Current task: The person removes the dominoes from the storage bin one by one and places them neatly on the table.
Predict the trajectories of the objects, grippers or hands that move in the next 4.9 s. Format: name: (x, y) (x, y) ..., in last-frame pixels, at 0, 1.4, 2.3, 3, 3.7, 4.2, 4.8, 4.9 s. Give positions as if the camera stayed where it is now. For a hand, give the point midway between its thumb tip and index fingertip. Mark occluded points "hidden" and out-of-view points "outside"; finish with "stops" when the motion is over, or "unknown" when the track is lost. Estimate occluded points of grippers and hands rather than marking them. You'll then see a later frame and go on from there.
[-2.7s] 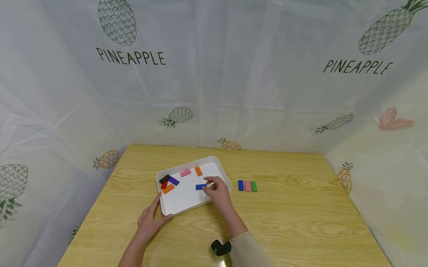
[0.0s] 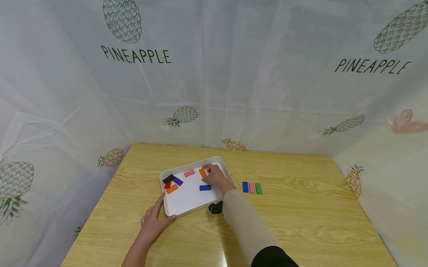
orange domino: (203, 173) (204, 173) (209, 181) (228, 184) (254, 184) (267, 185) (269, 188) (270, 188)
right hand: (202, 175) (203, 175) (208, 184) (228, 187) (256, 186) (268, 186) (272, 190) (272, 191)

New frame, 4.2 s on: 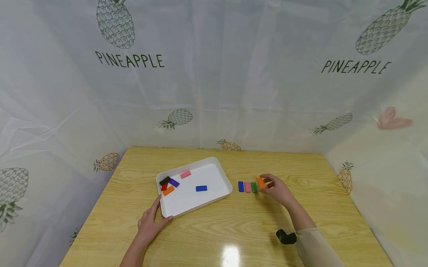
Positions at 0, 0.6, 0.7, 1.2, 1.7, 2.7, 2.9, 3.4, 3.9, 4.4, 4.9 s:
right hand: (262, 185) (266, 189) (266, 189) (265, 190) (264, 190) (265, 189) (264, 189) (264, 189) (265, 188) (263, 187) (239, 188)

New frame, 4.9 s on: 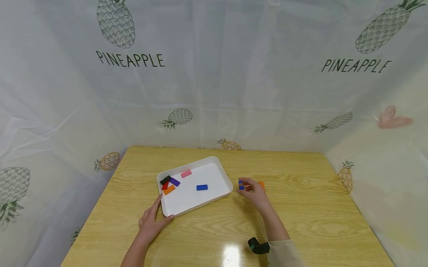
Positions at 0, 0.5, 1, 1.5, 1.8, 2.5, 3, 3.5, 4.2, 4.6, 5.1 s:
right hand: (240, 187) (217, 186) (195, 189) (181, 191) (174, 191) (165, 189) (164, 190) (164, 191) (165, 196) stops

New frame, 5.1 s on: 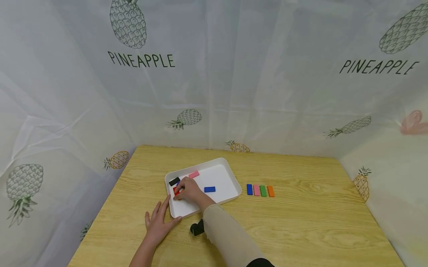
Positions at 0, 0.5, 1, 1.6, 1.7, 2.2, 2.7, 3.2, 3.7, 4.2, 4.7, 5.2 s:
red domino: (176, 191) (174, 191) (177, 191) (182, 192) (183, 192) (190, 190) (200, 189) (215, 187) (230, 188) (242, 187) (263, 187) (277, 187)
right hand: (174, 199) (175, 198) (177, 195) (183, 194) (185, 194) (193, 192) (204, 191) (218, 186) (231, 186) (245, 187) (266, 187) (281, 187)

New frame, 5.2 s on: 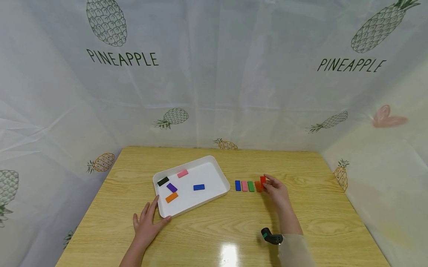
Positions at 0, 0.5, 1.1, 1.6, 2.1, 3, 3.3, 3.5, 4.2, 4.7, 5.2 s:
right hand: (267, 182) (271, 184) (269, 185) (268, 185) (269, 186) (269, 185) (270, 186) (270, 186) (255, 184) (230, 187) (204, 194)

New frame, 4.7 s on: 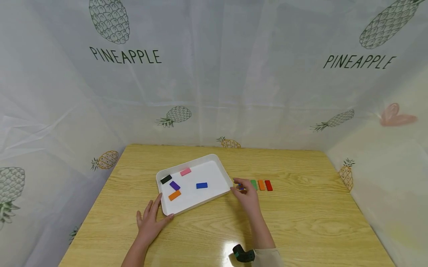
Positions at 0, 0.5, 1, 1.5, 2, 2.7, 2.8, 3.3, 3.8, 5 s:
right hand: (233, 186) (207, 193) (191, 194) (177, 196) (173, 198) (173, 201) (173, 201) (175, 202) (176, 201) (180, 191)

